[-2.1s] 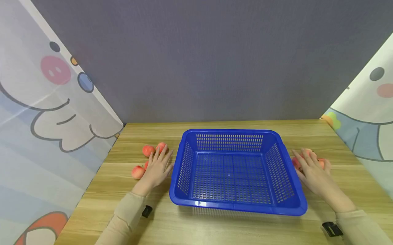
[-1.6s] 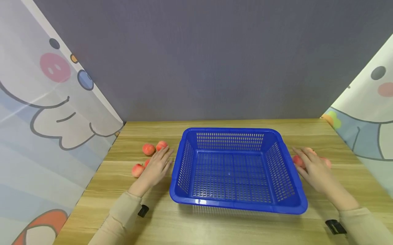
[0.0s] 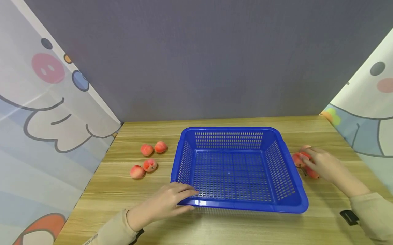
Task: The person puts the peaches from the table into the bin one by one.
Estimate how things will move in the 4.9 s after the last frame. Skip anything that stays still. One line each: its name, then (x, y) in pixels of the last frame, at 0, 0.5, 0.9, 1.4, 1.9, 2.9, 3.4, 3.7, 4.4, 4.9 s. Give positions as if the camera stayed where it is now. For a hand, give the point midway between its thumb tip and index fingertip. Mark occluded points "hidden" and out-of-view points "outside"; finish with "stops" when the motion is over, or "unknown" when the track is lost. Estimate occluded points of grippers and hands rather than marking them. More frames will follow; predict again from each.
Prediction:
pink-red peach: (299, 160) (299, 160) (299, 160) (297, 160) (297, 160) (297, 159) (301, 156) (307, 148) (285, 128) (250, 126)
right hand: (305, 156) (302, 161) (300, 163) (298, 162) (297, 164) (299, 164) (302, 161) (311, 153) (289, 132) (251, 128)

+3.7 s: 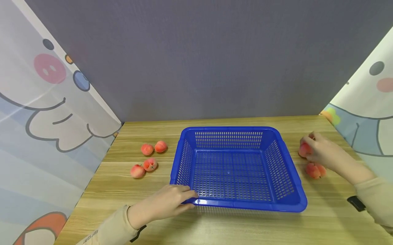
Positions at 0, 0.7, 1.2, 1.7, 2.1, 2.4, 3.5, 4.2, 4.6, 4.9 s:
pink-red peach: (306, 148) (284, 128) (250, 126) (228, 131) (218, 136) (210, 140) (199, 152) stops
right hand: (310, 152) (288, 132) (251, 128) (229, 134) (219, 140) (210, 143) (198, 155) stops

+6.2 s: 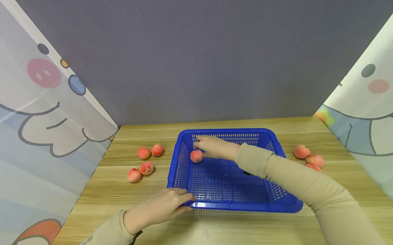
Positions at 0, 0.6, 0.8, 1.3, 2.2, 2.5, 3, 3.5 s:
right hand: (197, 153) (217, 145) (225, 140) (248, 126) (291, 125) (297, 131) (301, 138) (301, 144)

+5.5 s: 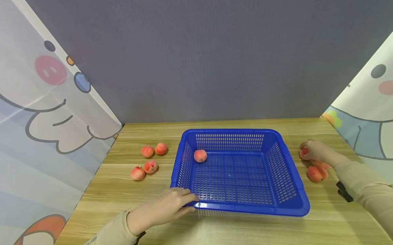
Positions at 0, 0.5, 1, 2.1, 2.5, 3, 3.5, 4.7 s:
pink-red peach: hidden hidden (306, 141) (296, 130) (282, 130) (259, 131) (236, 137) (208, 160)

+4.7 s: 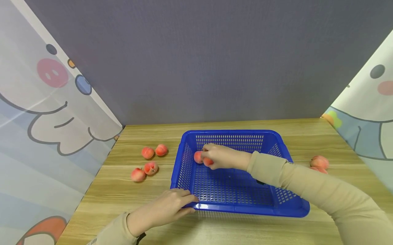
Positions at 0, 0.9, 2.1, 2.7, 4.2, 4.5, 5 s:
pink-red peach: (208, 161) (200, 172) (196, 177) stops
right hand: (206, 166) (198, 178) (193, 183) (193, 185) (191, 179) (193, 172) (204, 156)

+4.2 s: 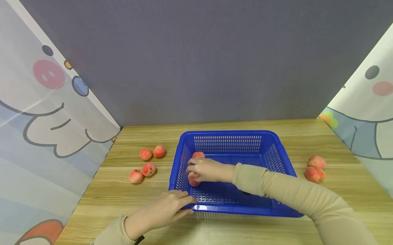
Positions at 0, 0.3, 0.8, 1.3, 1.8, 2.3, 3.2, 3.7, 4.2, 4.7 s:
right hand: (189, 180) (192, 173) (203, 158) (218, 146) (237, 136) (257, 130) (292, 131) (307, 139) (315, 149) (316, 155)

